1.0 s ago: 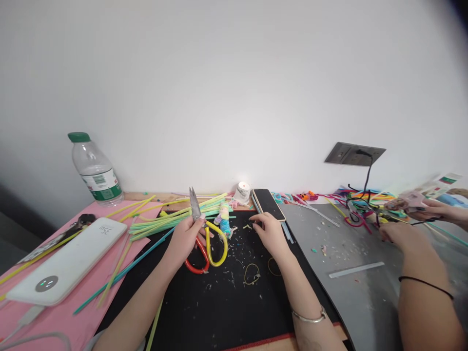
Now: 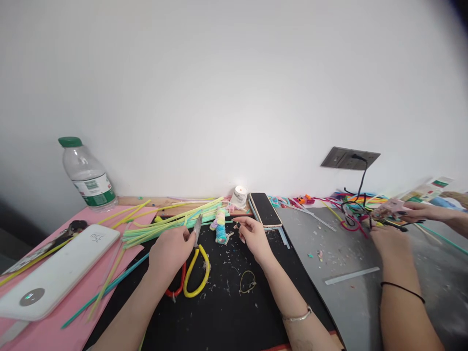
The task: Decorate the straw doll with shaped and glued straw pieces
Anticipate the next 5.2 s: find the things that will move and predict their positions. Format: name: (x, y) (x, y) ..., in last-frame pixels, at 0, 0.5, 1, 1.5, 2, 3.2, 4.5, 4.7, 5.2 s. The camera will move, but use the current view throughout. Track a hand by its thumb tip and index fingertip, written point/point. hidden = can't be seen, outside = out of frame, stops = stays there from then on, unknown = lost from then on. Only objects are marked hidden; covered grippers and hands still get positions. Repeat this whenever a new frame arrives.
pastel straw doll: (221, 226) (223, 225) (228, 224) (229, 224) (231, 221) (223, 231) (213, 230) stops
pink hot glue gun: (391, 209) (391, 209) (391, 209) (391, 209) (391, 209) (391, 209) (311, 205) (288, 207) (250, 227)
small yellow-green straw piece: (230, 222) (231, 216) hidden hidden hidden hidden (243, 245) stops
left hand: (195, 232)/(187, 245) (218, 246)/(227, 237) (223, 248)/(232, 239) (224, 250)/(234, 240) (220, 235)/(220, 225) (225, 235)/(220, 218) (208, 221)/(214, 220) stops
right hand: (240, 226)/(234, 220) (237, 221)/(236, 218) (241, 221)/(237, 226) (228, 231)/(233, 236) (232, 227)/(235, 231) (241, 233)/(234, 234) (299, 212)/(298, 210) (274, 219)/(271, 215) (242, 238)/(238, 227)

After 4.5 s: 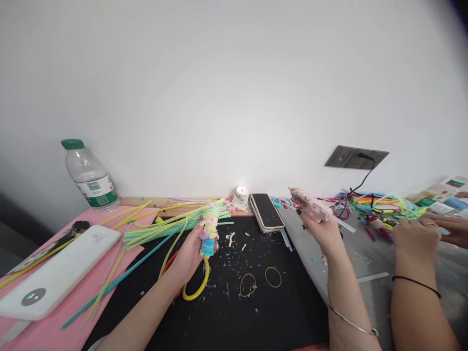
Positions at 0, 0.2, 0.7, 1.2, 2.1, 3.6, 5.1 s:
pastel straw doll: (210, 233) (209, 235) (210, 236) (209, 237) (208, 235) (213, 235) (220, 239)
pink hot glue gun: (313, 207) (288, 209) (248, 230) (248, 231) (290, 213) (303, 234) (303, 234)
small yellow-green straw piece: (244, 248) (244, 248) (244, 248) (244, 248) (244, 248) (240, 238) (229, 232)
left hand: (207, 223)/(213, 221) (208, 223)/(213, 224) (208, 224)/(214, 224) (207, 225)/(214, 225) (207, 223)/(214, 222) (214, 229)/(218, 224) (220, 236)/(222, 221)
right hand: (302, 214)/(301, 211) (274, 221)/(272, 217) (242, 240)/(238, 229) (241, 240)/(237, 227) (282, 219)/(281, 209) (240, 239)/(243, 239) (231, 232)/(235, 230)

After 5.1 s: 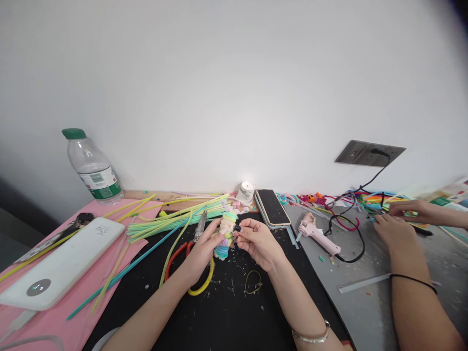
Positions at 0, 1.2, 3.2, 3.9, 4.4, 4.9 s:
pastel straw doll: (226, 235) (228, 237) (221, 232) (217, 226) (220, 226) (217, 223)
pink hot glue gun: (314, 232) (314, 232) (314, 232) (310, 227) (315, 223) (292, 214)
left hand: (227, 232)/(228, 217) (229, 232)/(232, 218) (221, 224)/(222, 212) (225, 228)/(215, 208) (227, 231)/(220, 210) (215, 230)/(218, 211)
right hand: (237, 228)/(241, 226) (238, 232)/(244, 230) (275, 214)/(271, 209) (309, 230)/(316, 224) (315, 234)/(320, 226) (273, 226)/(270, 216)

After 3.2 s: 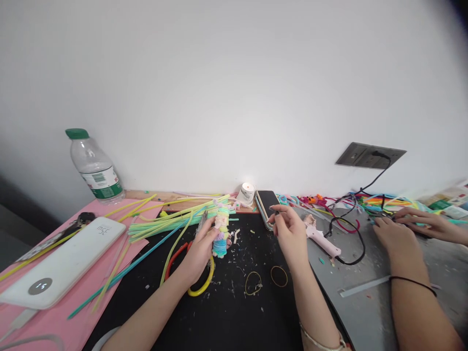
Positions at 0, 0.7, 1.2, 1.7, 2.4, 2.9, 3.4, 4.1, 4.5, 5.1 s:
pastel straw doll: (221, 233) (217, 227) (220, 227) (217, 224) (220, 225) (219, 224) (221, 224) (226, 227) (229, 229) (231, 234)
pink hot glue gun: (316, 235) (310, 228) (315, 225) (292, 215) (261, 230) (261, 230) (314, 216) (311, 231) (317, 239) (317, 239)
left hand: (221, 224)/(222, 213) (225, 229)/(215, 209) (227, 232)/(220, 211) (215, 231)/(218, 212) (214, 234)/(221, 213) (213, 233)/(219, 213) (223, 232)/(221, 218) (224, 237)/(225, 223) (225, 240)/(227, 219) (217, 232)/(217, 213)
right hand: (275, 215)/(272, 211) (309, 232)/(316, 226) (315, 235)/(320, 228) (273, 228)/(270, 217) (255, 238)/(250, 236) (257, 240)/(251, 235) (314, 229)/(310, 218) (304, 226)/(302, 218) (224, 242)/(222, 228) (230, 240)/(235, 231)

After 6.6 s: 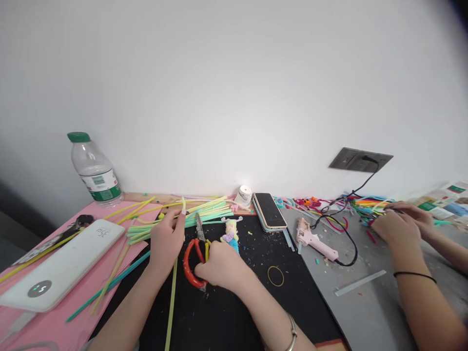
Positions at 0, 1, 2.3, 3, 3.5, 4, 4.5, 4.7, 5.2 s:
scissors with red and yellow handles: (202, 246) hidden (221, 257) (219, 257) (219, 257) (218, 258) (218, 258) (220, 257) (222, 254)
long yellow-green straw: (173, 287) (197, 290) (188, 292) (188, 294) stops
left hand: (184, 214)/(186, 215) (207, 221)/(209, 225) (207, 225)/(207, 237) (205, 226)/(202, 242) (205, 226)/(202, 242) (203, 225)/(200, 242) (204, 226)/(201, 242) stops

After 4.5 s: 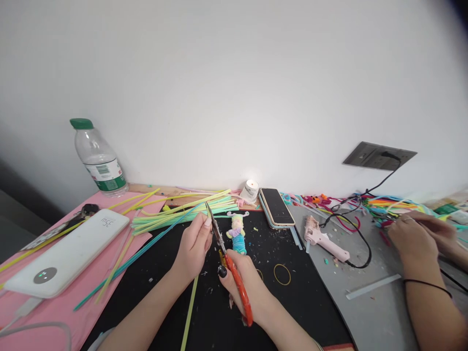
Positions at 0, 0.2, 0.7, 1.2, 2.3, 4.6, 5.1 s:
right hand: (214, 268)/(232, 277) (215, 265)/(234, 275) (219, 260)/(234, 272) (217, 264)/(234, 273) (211, 274)/(232, 274) unknown

